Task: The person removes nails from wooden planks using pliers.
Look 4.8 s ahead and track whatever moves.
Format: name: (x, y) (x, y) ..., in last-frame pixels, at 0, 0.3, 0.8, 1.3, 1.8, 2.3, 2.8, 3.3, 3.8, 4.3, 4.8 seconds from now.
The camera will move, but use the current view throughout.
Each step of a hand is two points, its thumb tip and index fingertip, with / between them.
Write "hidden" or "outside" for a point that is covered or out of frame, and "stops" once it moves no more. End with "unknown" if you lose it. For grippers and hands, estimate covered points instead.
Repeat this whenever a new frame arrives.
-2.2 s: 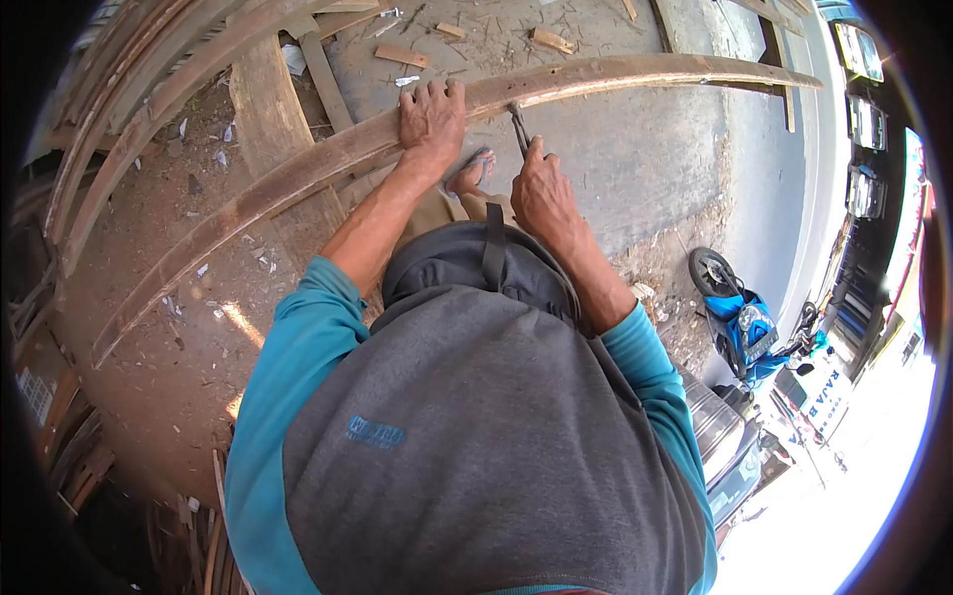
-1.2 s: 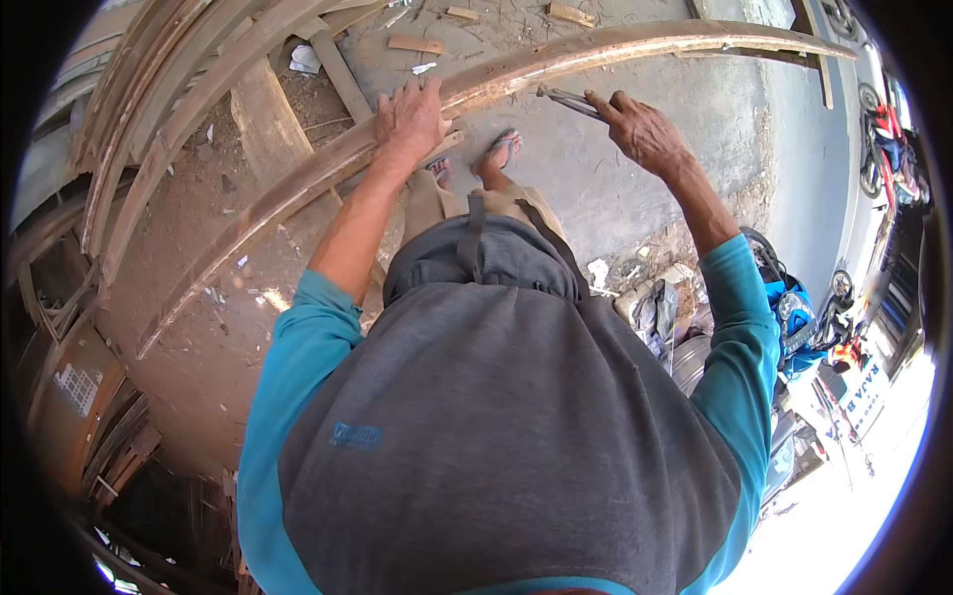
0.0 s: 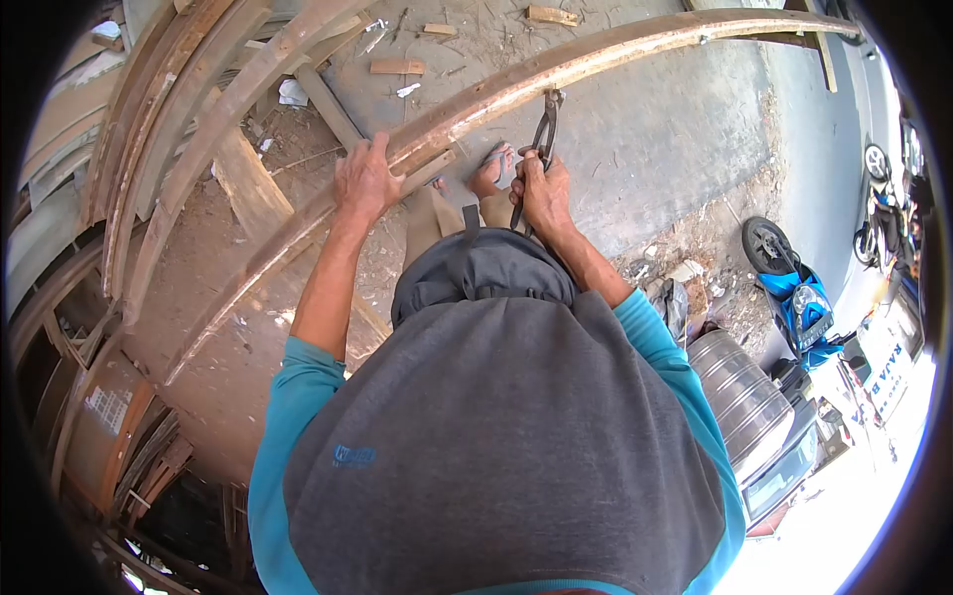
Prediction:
long wooden plank with white-stained edge: (432, 131) (445, 123) (453, 114) (461, 110) (466, 111) (476, 97) (477, 90) (473, 101) (459, 117) (448, 126) (440, 131)
dark metal pliers: (542, 149) (561, 143) (637, 119) (658, 116) (639, 119) (602, 105) (609, 91) (627, 130) (598, 125) (606, 133) (604, 135)
right hand: (528, 152)/(519, 158) (554, 156)/(559, 161) (642, 124)/(632, 113) (668, 118)/(647, 111) (634, 116)/(619, 121) (597, 106)/(588, 110) (599, 98)/(603, 100) (631, 134)/(620, 123) (612, 142)/(590, 127) (618, 137)/(588, 134) (606, 134)/(574, 131)

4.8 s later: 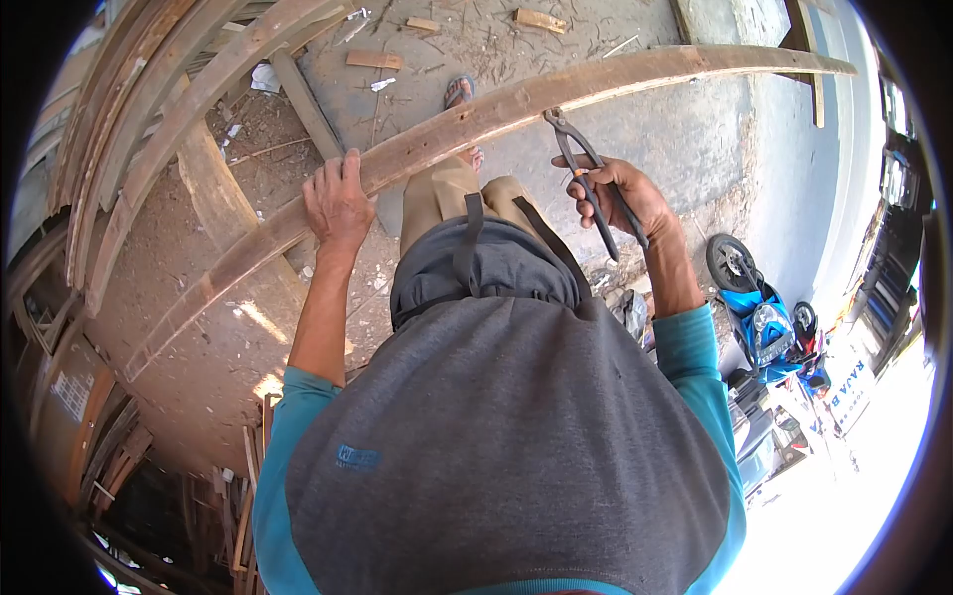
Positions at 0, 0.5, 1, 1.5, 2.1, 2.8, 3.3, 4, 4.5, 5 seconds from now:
long wooden plank with white-stained edge: (417, 147) (419, 147) (418, 147) (420, 145) (436, 114) (470, 100) (486, 111) (489, 120) (491, 114) (495, 90)
dark metal pliers: (590, 174) (575, 180) (591, 178) (588, 174) (533, 134) (616, 149) (649, 146) (644, 153) (638, 145) (645, 131)
left hand: (368, 193)/(355, 151) (369, 193)/(357, 150) (365, 193)/(357, 152) (370, 193)/(355, 152) (364, 178)/(358, 143) (479, 125)/(459, 73) (468, 141)/(475, 84) (469, 144)/(475, 98) (469, 151)/(475, 94) (487, 130)/(469, 84)
right hand: (593, 174)/(559, 165) (579, 179)/(546, 171) (599, 172)/(564, 175) (590, 167)/(554, 175) (526, 136)/(526, 144) (630, 165)/(610, 144) (663, 154)/(638, 138) (644, 170)/(639, 162) (639, 160)/(640, 139) (647, 140)/(635, 130)

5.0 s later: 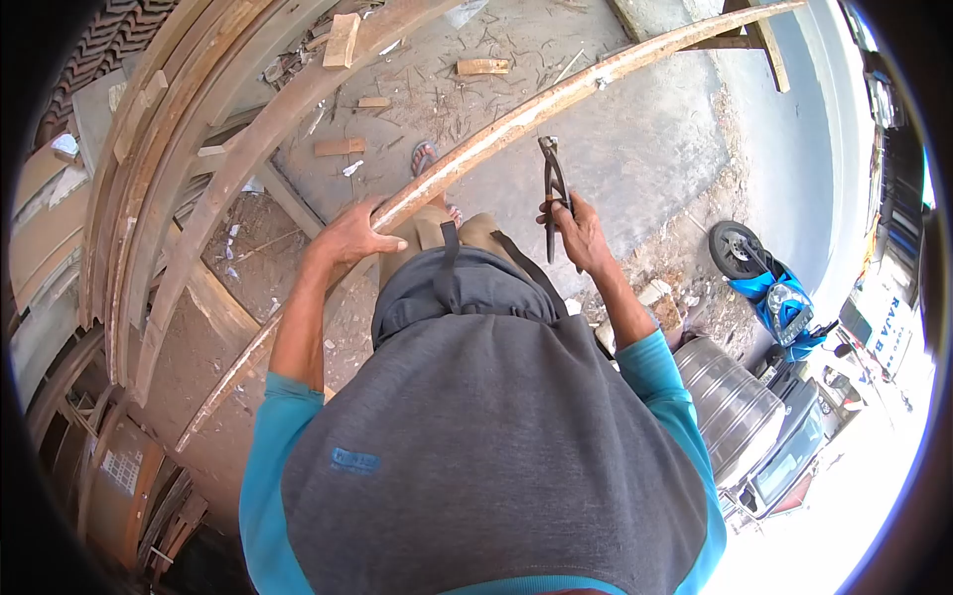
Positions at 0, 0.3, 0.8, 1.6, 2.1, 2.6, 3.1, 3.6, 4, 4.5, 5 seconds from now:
long wooden plank with white-stained edge: (405, 202) (397, 208) (418, 188) (450, 188) (434, 199) (424, 197) (455, 182) (466, 168) (466, 169) (456, 184) (430, 185)
dark metal pliers: (555, 193) (572, 184) (594, 169) (624, 176) (589, 178) (591, 173) (629, 171) (651, 153) (650, 152) (632, 160) (564, 165)
left hand: (401, 246)/(386, 199) (464, 175)/(442, 129) (492, 176)/(468, 129) (492, 187)/(476, 136) (490, 184)/(475, 137) (493, 174)/(476, 143) (493, 182)/(470, 134) (492, 182)/(472, 134) (492, 186)/(471, 137) (491, 186)/(472, 137) (497, 172)/(481, 139)
right hand: (556, 204)/(548, 192) (579, 198)/(569, 174) (608, 184)/(587, 162) (637, 180)/(600, 177) (586, 179)/(572, 185) (592, 181)/(584, 166) (642, 184)/(621, 177) (665, 154)/(635, 145) (667, 156)/(638, 151) (627, 161)/(618, 171) (563, 176)/(566, 176)

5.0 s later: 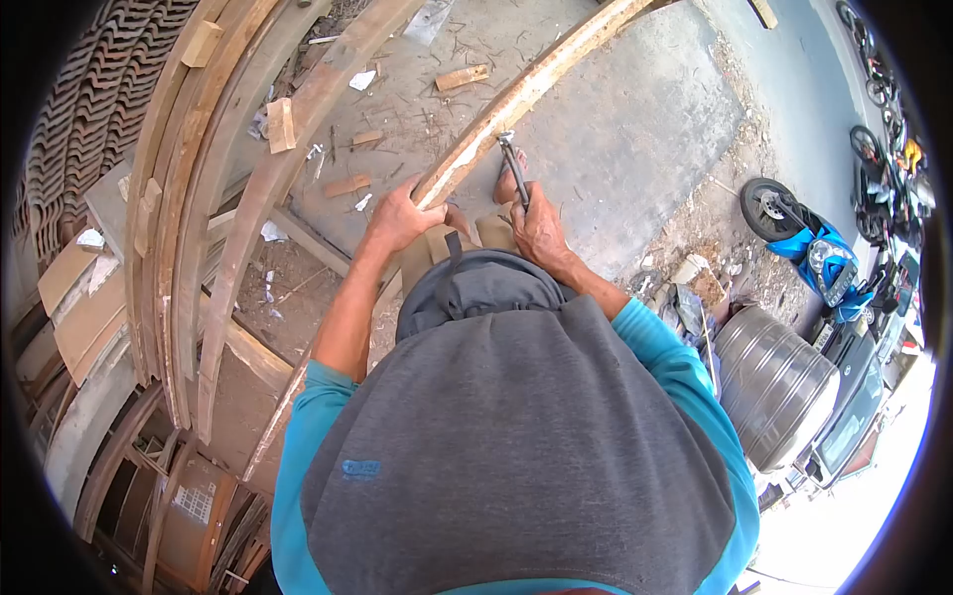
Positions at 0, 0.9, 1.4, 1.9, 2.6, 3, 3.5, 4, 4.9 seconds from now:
long wooden plank with white-stained edge: (387, 238) (389, 235) (399, 225) (415, 200) (426, 184) (428, 182) (430, 192) (391, 217) (307, 309)
dark metal pliers: (520, 181) (545, 167) (567, 172) (555, 111) (521, 119) (629, 131) (607, 211) (589, 267) (518, 351)
left hand: (445, 211)/(429, 178) (444, 209)/(424, 180) (445, 209)/(422, 177) (442, 205)/(422, 172) (442, 206)/(417, 174) (360, 293)/(306, 252) (331, 353)/(311, 333) (325, 373)/(293, 363) (320, 351)/(288, 343)
right hand: (519, 194)/(526, 192) (548, 180)/(547, 175) (571, 180)/(576, 185) (562, 124)/(567, 126) (531, 132)/(539, 143) (622, 127)/(618, 142) (568, 287)/(571, 290) (583, 269)/(583, 272) (569, 357)/(572, 359)

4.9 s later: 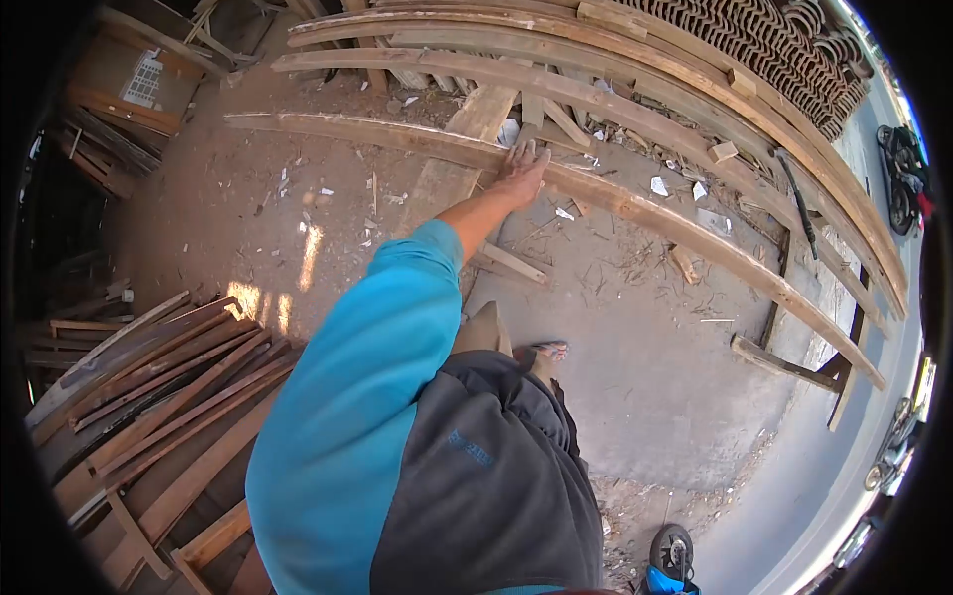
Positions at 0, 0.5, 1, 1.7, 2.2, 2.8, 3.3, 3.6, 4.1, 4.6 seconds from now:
long wooden plank with white-stained edge: (563, 176) (505, 165) (505, 165) (505, 165) (512, 171) (512, 164) (467, 147) (467, 147) (335, 97) (281, 70)
dark metal pliers: (600, 390) (549, 374) (438, 244) (426, 259) (412, 245) (345, 251) (236, 141) (226, 155) (221, 162) (230, 131)
left hand: (539, 191)/(544, 156) (436, 182)/(439, 166) (326, 361)/(322, 365) (278, 197)/(279, 186) (281, 139)/(290, 105) (319, 125)/(324, 114) (318, 82)/(328, 76) (271, 93)/(275, 90) (257, 110)/(267, 114) (259, 106)/(265, 118)
right hand: (561, 449)/(558, 453) (548, 370)/(544, 373) (434, 262)/(443, 259) (414, 268)/(422, 273) (399, 252)/(406, 265) (338, 245)/(338, 247) (197, 147)/(238, 151) (193, 172)/(231, 158) (210, 163)/(223, 168) (223, 133)/(231, 136)

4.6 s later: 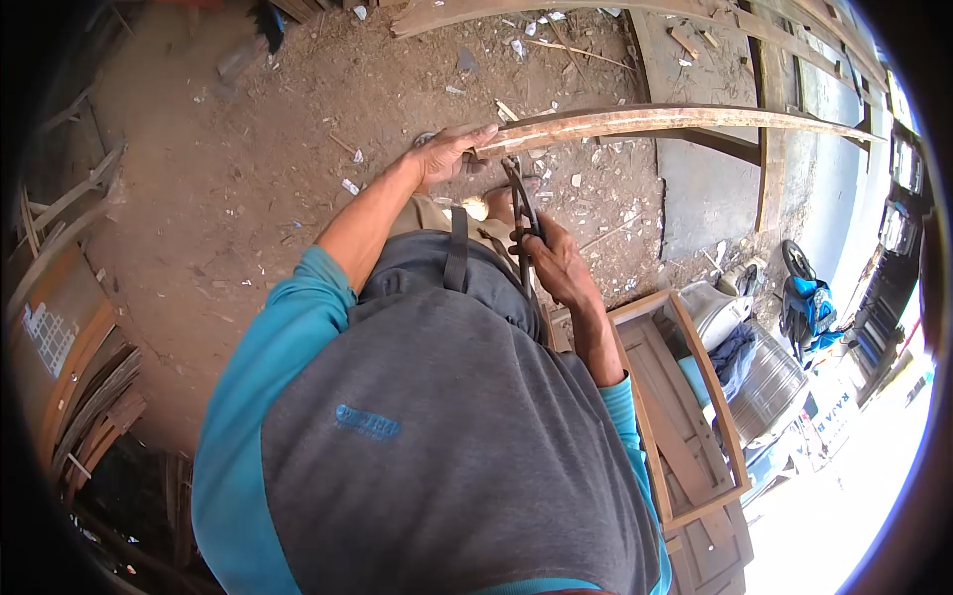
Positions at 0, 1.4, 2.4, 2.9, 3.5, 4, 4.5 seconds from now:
long wooden plank with white-stained edge: (767, 119) (739, 87) (779, 117) (751, 94) (728, 72) (752, 91) (748, 98)
dark metal pliers: (524, 220) (525, 172) (559, 177) (549, 188) (541, 162) (560, 156) (540, 181)
left hand: (491, 127)/(499, 140) (495, 166)/(500, 123) (521, 126)/(523, 132) (465, 112)/(469, 117) (480, 145)/(479, 135) stops
right hand: (532, 237)/(523, 224) (546, 188)/(555, 184) (572, 196)/(576, 191) (561, 210)/(561, 201) (541, 171)/(556, 186) (569, 174)/(580, 179) (551, 190)/(567, 205)

